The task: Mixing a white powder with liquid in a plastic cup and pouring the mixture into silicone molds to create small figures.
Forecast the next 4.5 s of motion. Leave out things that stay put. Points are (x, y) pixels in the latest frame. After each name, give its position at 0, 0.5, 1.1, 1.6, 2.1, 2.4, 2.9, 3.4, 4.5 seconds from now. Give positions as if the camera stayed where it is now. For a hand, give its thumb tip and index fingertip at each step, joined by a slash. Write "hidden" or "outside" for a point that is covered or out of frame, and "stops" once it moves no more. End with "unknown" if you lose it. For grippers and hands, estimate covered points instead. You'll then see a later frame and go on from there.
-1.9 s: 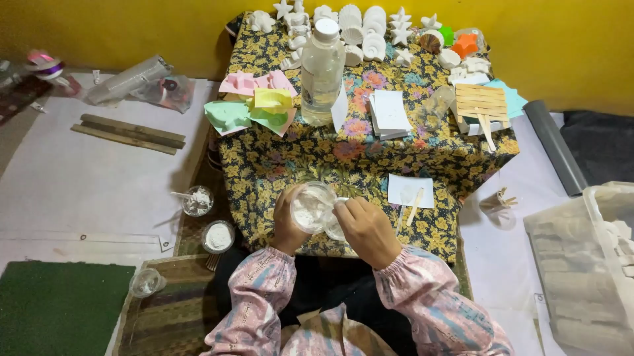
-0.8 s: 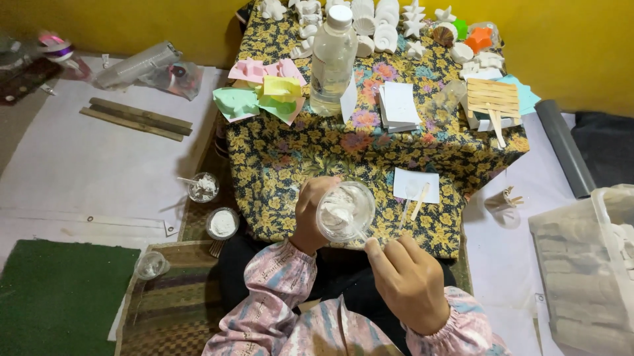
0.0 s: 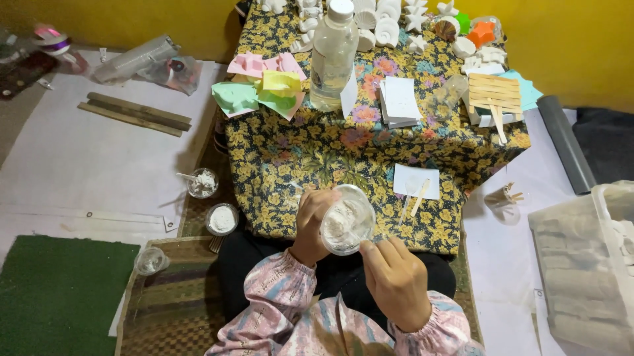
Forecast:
clear plastic cup of white powder: (345, 224) (334, 233) (331, 218) (333, 212) (334, 207) (331, 207) (330, 207) (330, 207) (322, 206)
clear plastic spoon: (355, 236) (350, 229) (340, 222) (342, 219) (342, 211) (344, 209) (346, 207) (346, 208) (356, 204)
left hand: (357, 223)/(339, 201) (345, 227)/(327, 207) (343, 218)/(325, 194) (343, 214)/(331, 187) (338, 214)/(325, 182) (337, 215)/(320, 183) (339, 217)/(319, 183) (339, 218)/(320, 183) (332, 218)/(310, 185)
right hand: (364, 247)/(363, 243) (365, 240)/(366, 237) (358, 224)/(360, 223) (363, 216)/(358, 225) (365, 209)/(357, 218) (370, 207)/(363, 214) (374, 206)/(367, 214) (374, 207)/(368, 215) (388, 203)/(380, 212)

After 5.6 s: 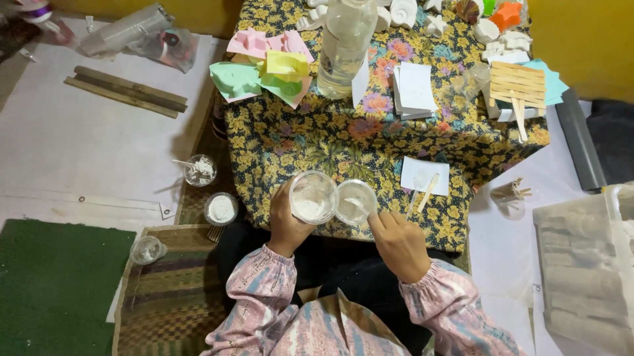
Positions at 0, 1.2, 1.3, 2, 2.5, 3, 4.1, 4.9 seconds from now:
clear plastic cup of white powder: (313, 198) (346, 209) (345, 208) (337, 200) (335, 199) (318, 196) (313, 203) (334, 220)
clear plastic spoon: (362, 208) (354, 216) (353, 215) (352, 201) (352, 200) (383, 198) (380, 209) (343, 226)
left hand: (327, 214)/(298, 177) (359, 214)/(340, 182) (359, 212)/(341, 180) (347, 207)/(325, 176) (345, 207)/(324, 177) (329, 208)/(303, 176) (326, 217)/(297, 182) (347, 227)/(333, 192)
right hand: (379, 215)/(378, 223) (372, 213)/(370, 216) (373, 208)/(367, 217) (382, 200)/(377, 209) (386, 199)/(380, 210) (416, 202)/(408, 209) (399, 214)/(396, 220) (358, 219)/(357, 221)

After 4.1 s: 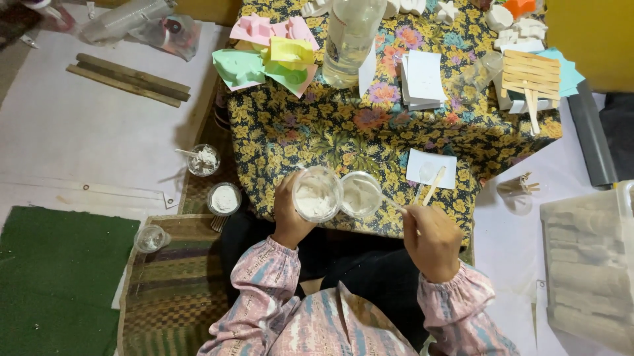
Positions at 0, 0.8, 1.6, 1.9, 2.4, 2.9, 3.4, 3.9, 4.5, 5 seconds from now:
clear plastic cup of white powder: (317, 194) (339, 211) (337, 189) (333, 187) (333, 187) (332, 186) (316, 182) (310, 184) (313, 187) (313, 164)
clear plastic spoon: (386, 201) (348, 218) (349, 200) (348, 191) (351, 190) (351, 190) (384, 186) (366, 202) (322, 197) (326, 168)
left hand: (330, 208)/(301, 172) (351, 218)/(338, 183) (340, 196)/(329, 165) (348, 200)/(323, 162) (349, 202)/(323, 162) (347, 200)/(319, 163) (335, 197)/(300, 163) (329, 197)/(296, 167) (338, 196)/(307, 164) (339, 166)/(303, 147)
right hand: (406, 206)/(402, 212) (363, 211)/(362, 213) (368, 195)/(364, 205) (376, 188)/(371, 198) (380, 188)/(375, 197) (381, 187)/(375, 197) (416, 186)/(410, 197) (382, 213)/(382, 217) (330, 192)/(331, 180) (457, 197)/(450, 202)

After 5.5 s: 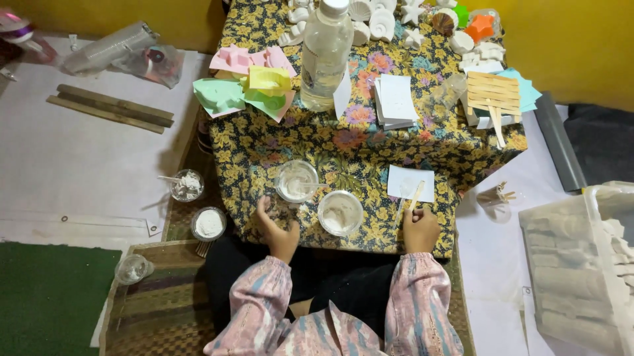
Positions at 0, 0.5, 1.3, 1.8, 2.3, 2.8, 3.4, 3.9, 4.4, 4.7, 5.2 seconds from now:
clear cup of popsicle sticks: (496, 202) (496, 202) (496, 202) (496, 202) (496, 202) (496, 202) (496, 202) (505, 198) (501, 198) (501, 196) (493, 215)
left hand: (292, 220)/(261, 194) (354, 237)/(323, 202) (344, 234)/(329, 211) (349, 248)/(316, 203) (352, 239)/(326, 198) (352, 232)/(318, 196) (349, 249)/(308, 216) (460, 240)/(469, 231) (500, 204)/(498, 194) (495, 213)/(485, 200) (514, 239)/(497, 191)
right hand: (407, 213)/(414, 217) (427, 216)/(425, 218) (424, 219)/(420, 221) (434, 209)/(433, 209) (439, 215)/(440, 216) (428, 212)/(434, 210) (504, 206)/(504, 203) (512, 206)/(514, 200) (517, 206)/(518, 204) (511, 206)/(515, 203) (513, 233)/(517, 232)

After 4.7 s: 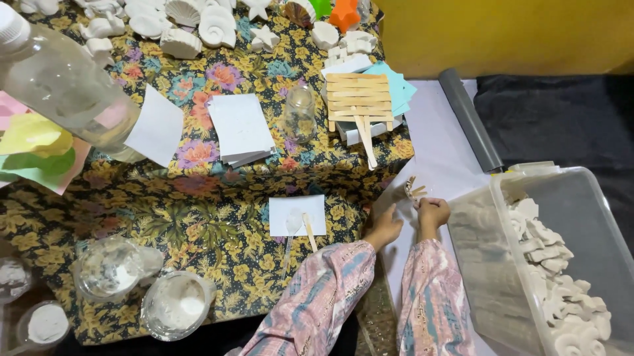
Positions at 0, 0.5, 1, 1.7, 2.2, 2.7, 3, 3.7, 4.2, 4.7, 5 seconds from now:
clear cup of popsicle sticks: (411, 196) (371, 261) (288, 339) (295, 330) (296, 331) (304, 319) (320, 307) (401, 287) (403, 302) (398, 304) (398, 304)
tan wooden popsicle stick: hidden hidden hidden hidden outside outside outside (416, 292) (407, 300) outside outside
left hand: (403, 221)/(395, 205) (394, 289)/(368, 236) (312, 352)/(287, 312) (306, 348)/(280, 309) (302, 352)/(277, 311) (310, 353)/(289, 304) (326, 346)/(309, 284) (393, 312)/(398, 287) (390, 314)/(396, 301) (311, 340)/(318, 343) outside/(259, 347)
right hand: (424, 202)/(427, 199) (395, 279)/(397, 278) (283, 341)/(279, 334) (318, 342)/(316, 322) (342, 336)/(344, 321) (399, 330)/(404, 332) (356, 298)/(347, 298) (431, 270)/(435, 270) (429, 273)/(428, 286) (347, 312)/(333, 327) (297, 331)/(283, 326)

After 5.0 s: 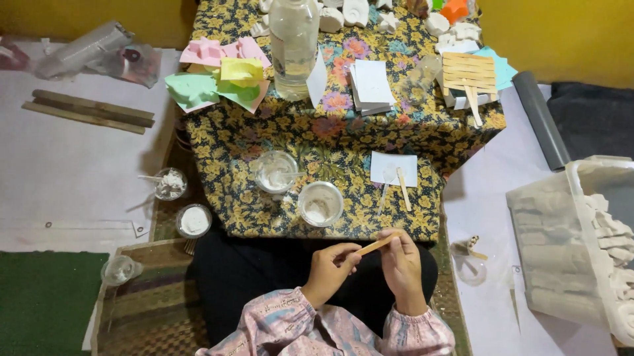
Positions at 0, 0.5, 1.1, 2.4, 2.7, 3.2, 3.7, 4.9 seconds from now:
clear plastic mixing cup: (320, 204) (320, 204) (320, 204) (313, 208) (317, 225) (310, 213) (311, 207) (311, 207)
tan wooden popsicle stick: (374, 245) (350, 247) (336, 248) (351, 165) (337, 143) (337, 143) (337, 143) hidden
clear water bottle with white cap: (294, 45) (294, 45) (294, 45) (294, 45) (294, 45) (294, 45) (294, 45) (293, 22)
left hand: (358, 259)/(359, 250) (345, 259)/(346, 252) (336, 258)/(338, 250) (325, 236)/(291, 202) (333, 222)/(314, 204) (327, 233)/(295, 205) (316, 263)/(272, 223) (324, 50)/(272, 1)
right hand: (396, 237)/(383, 235) (379, 248)/(381, 238) (372, 257)/(368, 251) (368, 191)/(382, 188) (344, 214)/(335, 199) (360, 178)/(358, 167) (303, 106)/(327, 77) (274, 13)/outside

